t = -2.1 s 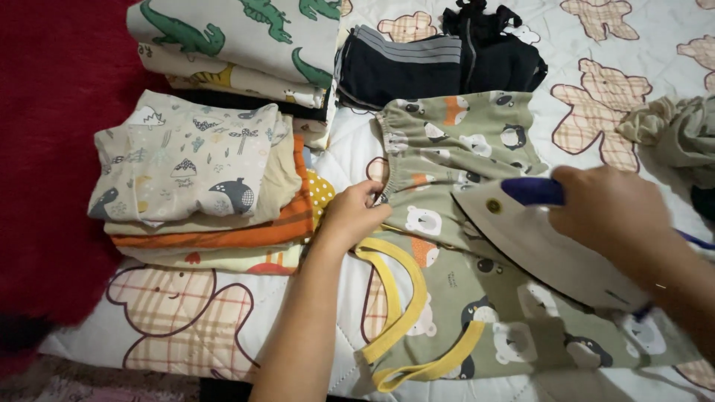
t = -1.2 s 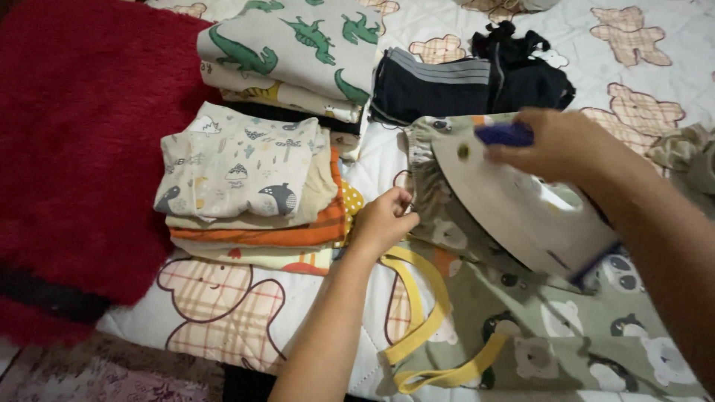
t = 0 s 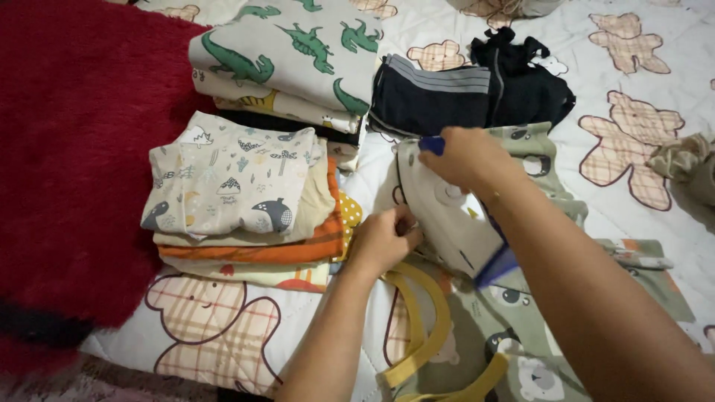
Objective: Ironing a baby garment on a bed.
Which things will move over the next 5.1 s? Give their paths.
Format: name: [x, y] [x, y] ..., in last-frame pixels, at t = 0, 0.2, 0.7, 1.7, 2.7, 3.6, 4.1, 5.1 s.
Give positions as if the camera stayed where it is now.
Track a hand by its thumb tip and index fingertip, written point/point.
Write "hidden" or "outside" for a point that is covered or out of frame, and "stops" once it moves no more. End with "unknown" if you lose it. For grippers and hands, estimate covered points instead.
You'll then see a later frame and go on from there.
white and blue iron: [456, 208] [467, 230] [453, 199] [467, 217] [507, 243] [511, 244] [501, 241] [542, 234]
left hand: [419, 232]/[410, 224] [422, 231]/[410, 221] [419, 235]/[412, 224] [418, 234]/[405, 223] [419, 229]/[401, 222] [415, 202]/[408, 201] [414, 204]/[411, 201] [476, 189]/[455, 142]
right hand: [421, 155]/[445, 147] [427, 178]/[451, 162] [422, 149]/[449, 136] [433, 171]/[459, 160] [467, 220]/[472, 189] [475, 241]/[484, 205] [467, 240]/[486, 207] [515, 212]/[550, 192]

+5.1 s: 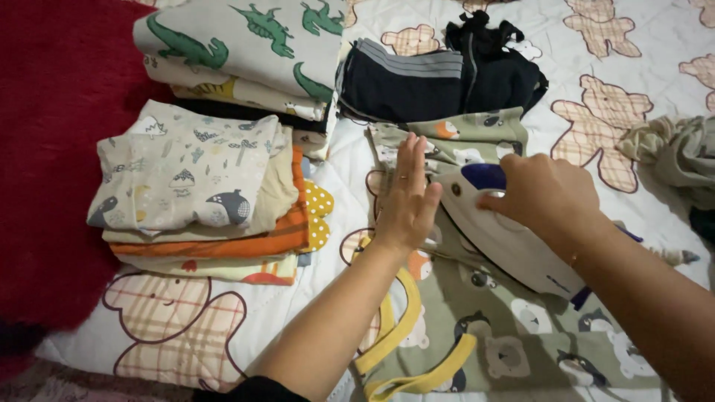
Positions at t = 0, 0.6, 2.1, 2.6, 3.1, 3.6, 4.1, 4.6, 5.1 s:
white and blue iron: [508, 229] [504, 240] [609, 182] [475, 213] [476, 215] [468, 204] [469, 239] [477, 267] [438, 217]
green animal-print baby shorts: [455, 182] [453, 181] [476, 199] [467, 199] [473, 206] [467, 209] [465, 202] [464, 200] [457, 205]
left hand: [438, 186]/[419, 139] [364, 171]/[344, 135] [452, 196]/[450, 176] [385, 169]/[374, 142] [387, 165]/[373, 146] [382, 159]/[373, 159] [379, 158]/[371, 158] [379, 158]/[371, 158] [367, 154]/[364, 152]
right hand: [479, 208]/[513, 187] [469, 243]/[492, 207] [578, 171]/[618, 137] [441, 163]/[462, 145] [501, 335]/[523, 303] [507, 250]/[524, 172] [492, 275]/[504, 215] [504, 321]/[511, 243] [457, 256]/[465, 188]

